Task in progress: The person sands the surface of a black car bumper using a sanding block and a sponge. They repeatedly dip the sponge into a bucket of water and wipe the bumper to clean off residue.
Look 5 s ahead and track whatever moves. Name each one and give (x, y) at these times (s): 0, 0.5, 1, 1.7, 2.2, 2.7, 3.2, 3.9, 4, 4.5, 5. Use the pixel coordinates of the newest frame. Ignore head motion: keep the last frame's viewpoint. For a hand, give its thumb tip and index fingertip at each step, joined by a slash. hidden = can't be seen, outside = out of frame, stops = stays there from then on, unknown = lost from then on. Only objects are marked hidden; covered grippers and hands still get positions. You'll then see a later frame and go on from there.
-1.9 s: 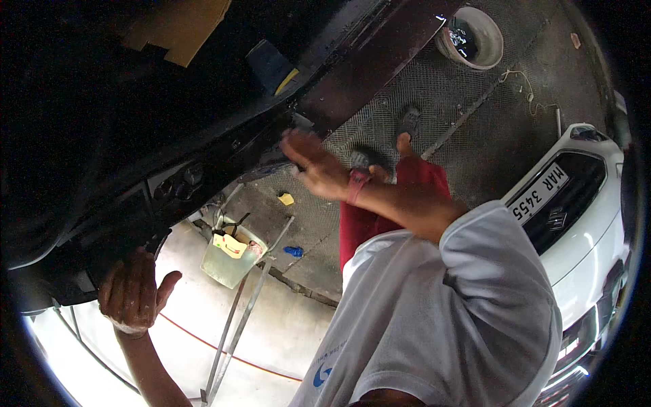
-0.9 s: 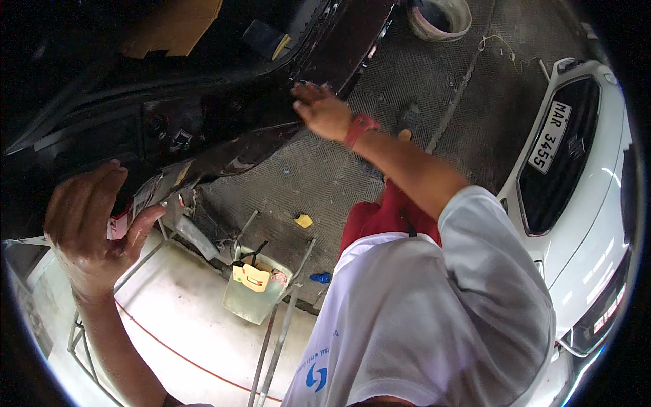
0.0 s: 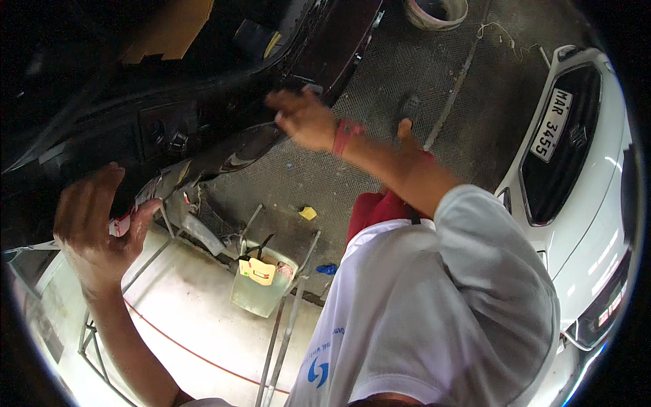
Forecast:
dark sandpaper piece: (309, 92) (292, 116) (317, 104) hidden hidden hidden hidden (320, 99) (299, 115) (309, 102) (256, 130)
left hand: (156, 200)/(115, 171) (151, 195)/(111, 168) (151, 193)/(112, 167) (150, 188)/(113, 164) (153, 192)/(112, 168) (149, 187)/(110, 167) (138, 186)/(111, 165) (143, 188)/(107, 166) (143, 188)/(107, 165) (139, 186)/(105, 163) (137, 184)/(104, 163)
right hand: (276, 122)/(267, 107) (295, 131)/(295, 120) (310, 122)/(308, 94) (281, 127)/(277, 120) (277, 113)/(265, 102) (273, 125)/(269, 115) (277, 120)/(271, 113) (304, 118)/(298, 104) (303, 121)/(296, 108) (301, 120)/(304, 116) (265, 130)/(250, 112)

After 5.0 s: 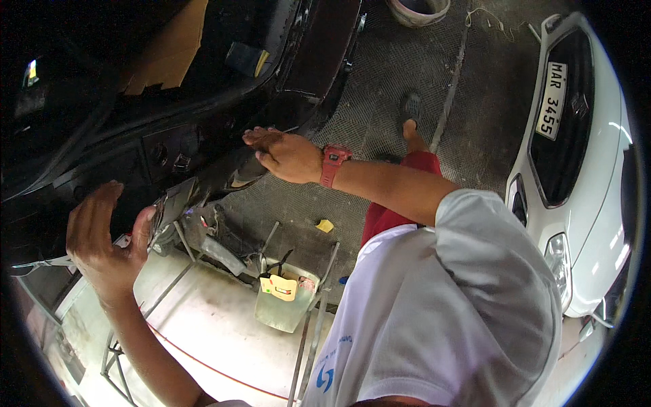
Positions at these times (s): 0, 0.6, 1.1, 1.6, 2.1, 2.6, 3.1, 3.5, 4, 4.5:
dark sandpaper piece: (258, 147) (279, 120) (294, 102) (266, 145) (319, 110) (279, 138) (343, 178) (342, 121) (304, 131) (266, 142)
left hand: (144, 201)/(114, 184) (145, 204)/(115, 185) (141, 202)/(111, 185) (141, 202)/(113, 185) (139, 204)/(112, 187) (131, 199)/(107, 186) (328, 174)/(327, 171) (243, 200)/(212, 164) (121, 213)/(100, 183) (113, 207)/(97, 185)
right hand: (266, 145)/(250, 130) (283, 129)/(278, 123) (287, 120)/(287, 109) (275, 148)/(266, 142) (309, 125)/(306, 107) (285, 144)/(280, 137) (333, 154)/(338, 130) (334, 104)/(333, 100) (309, 107)/(305, 86) (277, 149)/(257, 137)

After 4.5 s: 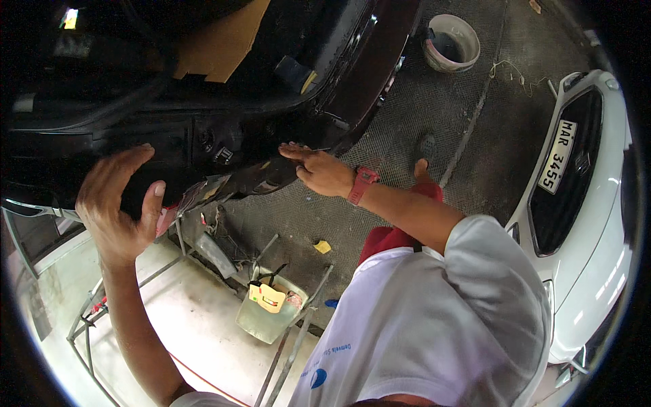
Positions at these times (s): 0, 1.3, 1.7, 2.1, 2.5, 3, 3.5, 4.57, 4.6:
dark sandpaper piece: (295, 156) hidden (334, 125) hidden hidden hidden (311, 128) (404, 61) (405, 62)
left hand: (155, 178)/(142, 152) (141, 181)/(133, 154) (142, 176)/(135, 150) (136, 173)/(133, 149) (138, 171)/(134, 149) (139, 169)/(134, 146) (137, 170)/(133, 148) (122, 183)/(119, 157) (121, 185)/(118, 158)
right hand: (304, 164)/(287, 149) (345, 132)/(325, 113) (336, 132)/(328, 113) (340, 156)/(327, 138) (340, 154)/(326, 132) (317, 150)/(299, 138) (318, 141)/(303, 124) (384, 97)/(376, 71) (387, 89)/(381, 64)

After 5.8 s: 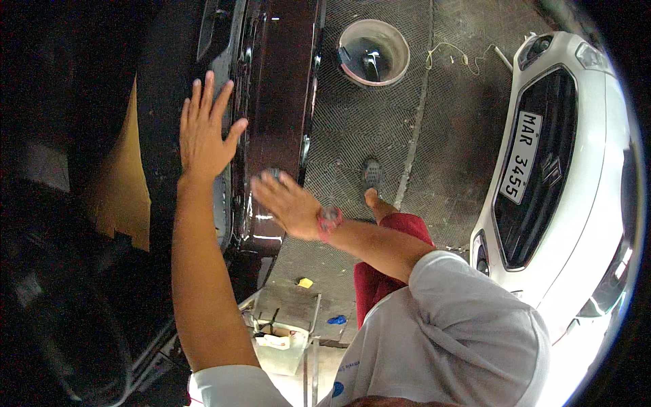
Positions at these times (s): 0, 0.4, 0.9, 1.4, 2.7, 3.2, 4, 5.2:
dark sandpaper piece: (273, 176) (284, 89) outside hidden hidden hidden hidden hidden
left hand: (241, 117)/(229, 80) (247, 122)/(233, 85) (247, 128)/(237, 91) (247, 118)/(237, 83) (198, 128)/(179, 94) (198, 126)/(179, 91) (198, 128)/(180, 93) (195, 146)/(179, 113)
right hand: (271, 201)/(255, 172) (279, 42)/(288, 12) (271, 11)/outside (281, 76)/(278, 43) (253, 270)/(268, 244) (254, 254)/(269, 229) (251, 252)/(268, 225) (255, 61)/(280, 40)

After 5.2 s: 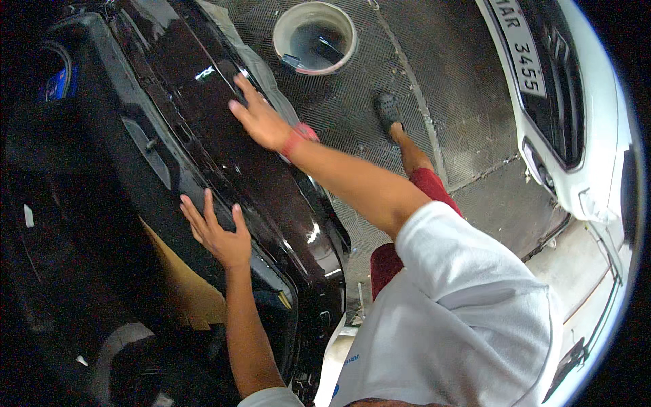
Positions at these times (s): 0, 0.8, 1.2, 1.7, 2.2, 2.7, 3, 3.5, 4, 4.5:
dark sandpaper piece: hidden (278, 153) (216, 20) (198, 33) (265, 44) (326, 63) (339, 55) (355, 68) outside (192, 27)
left hand: (235, 205)/(207, 189) (244, 210)/(219, 195) (236, 184)/(214, 164) (232, 169)/(210, 147) (233, 170)/(208, 152) (163, 19)/(138, 8) (155, 45)/(133, 28) (138, 56)/(115, 41) (164, 35)/(142, 19) (159, 31)/(145, 14)
right hand: (236, 116)/(243, 85) (259, 144)/(270, 112) (208, 58)/(206, 27) (196, 50)/(187, 26) (206, 72)/(187, 52) (319, 64)/(308, 62) (341, 60)/(344, 55) (343, 64)/(348, 64) outside (197, 39)/(182, 14)

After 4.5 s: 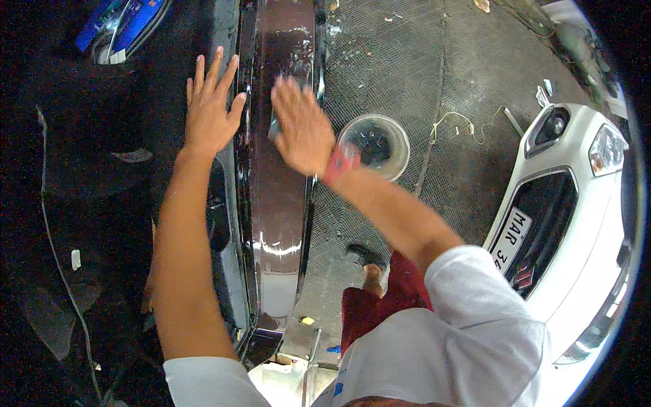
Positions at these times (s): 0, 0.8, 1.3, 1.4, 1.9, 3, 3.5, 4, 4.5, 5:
dark sandpaper piece: (277, 124) (284, 57) (289, 23) hidden hidden outside outside hidden hidden hidden
left hand: (240, 92)/(237, 54) (246, 99)/(240, 60) (247, 108)/(242, 69) (247, 109)/(242, 71) (250, 114)/(244, 78) (248, 110)/(241, 72) (246, 111)/(240, 75) (249, 114)/(244, 76) (248, 109)/(242, 72) (248, 108)/(241, 71)
right hand: (274, 140)/(276, 97) (282, 132)/(275, 95) (279, 45)/(273, 15) (279, 6)/outside outside (302, 16)/outside outside outside outside outside

